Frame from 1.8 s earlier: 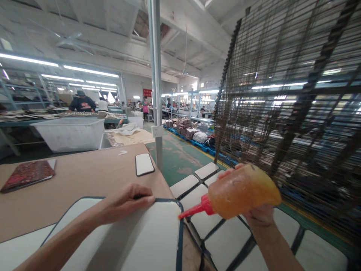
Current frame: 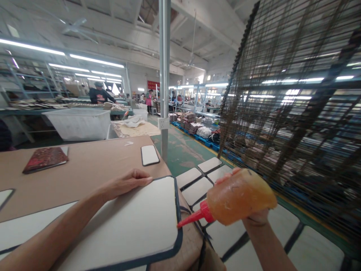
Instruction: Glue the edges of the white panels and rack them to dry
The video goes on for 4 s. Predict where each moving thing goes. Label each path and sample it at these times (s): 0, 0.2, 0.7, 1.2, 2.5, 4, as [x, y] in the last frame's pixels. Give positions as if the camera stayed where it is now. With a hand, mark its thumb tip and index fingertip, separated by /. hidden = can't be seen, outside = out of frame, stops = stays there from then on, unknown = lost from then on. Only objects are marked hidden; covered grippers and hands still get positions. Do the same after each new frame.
amber glue bottle with red nozzle: [237, 197] [237, 197] [229, 193] [221, 183] [208, 174] [208, 195]
white panel with dark trim: [116, 230] [115, 228] [120, 223] [133, 211] [146, 212] [142, 210]
left hand: [152, 179]/[147, 192] [149, 178]/[145, 189] [145, 175]/[143, 185] [147, 172]/[146, 178] [146, 180]/[148, 184] [141, 165]/[146, 167]
right hand: [260, 197]/[237, 172] [255, 200]/[236, 172] [242, 199]/[234, 171] [231, 191]/[236, 166] [216, 177]/[218, 162] [216, 199]/[212, 173]

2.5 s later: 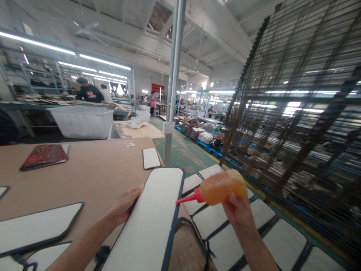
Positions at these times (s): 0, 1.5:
amber glue bottle with red nozzle: [220, 187] [221, 213]
left hand: [151, 188]/[153, 192] [146, 171]/[151, 173]
right hand: [230, 193]/[231, 175] [232, 219]/[225, 187]

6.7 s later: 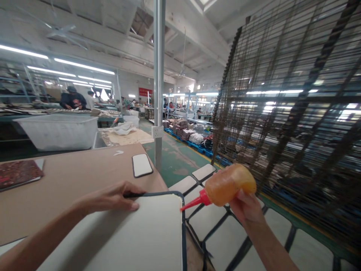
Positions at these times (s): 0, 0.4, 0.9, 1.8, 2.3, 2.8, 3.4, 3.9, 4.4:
amber glue bottle with red nozzle: [227, 185] [231, 193] [235, 201] [236, 211] [231, 206] [225, 199] [216, 204] [211, 211] [207, 219]
white panel with dark trim: [116, 241] [115, 244] [111, 248] [103, 247] [125, 233] [138, 226] [141, 225] [140, 223] [140, 219]
left hand: [140, 206]/[151, 198] [141, 206]/[152, 203] [139, 206]/[148, 205] [132, 204]/[143, 202] [136, 198]/[146, 192] [141, 199]/[149, 196] [144, 194]/[151, 195] [146, 187]/[151, 189] [148, 178]/[150, 182]
right hand: [239, 189]/[231, 170] [242, 197]/[232, 172] [246, 205]/[234, 176] [248, 218]/[239, 183] [240, 215]/[245, 188] [234, 205]/[240, 186] [224, 209]/[231, 189] [220, 217]/[223, 192] [215, 224]/[213, 193]

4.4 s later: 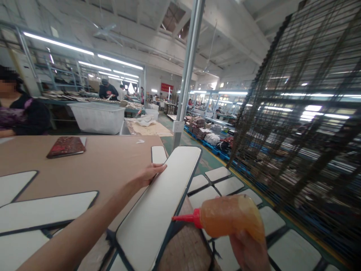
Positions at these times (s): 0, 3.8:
amber glue bottle with red nozzle: [228, 217] [233, 200]
right hand: [239, 224]/[237, 194] [244, 201]/[239, 200]

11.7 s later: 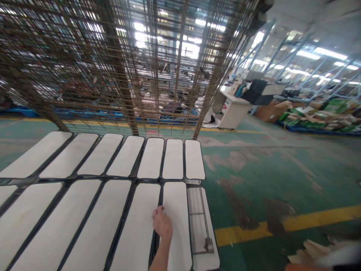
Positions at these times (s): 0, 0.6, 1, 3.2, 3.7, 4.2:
left hand: [162, 215]/[164, 208] outside unknown

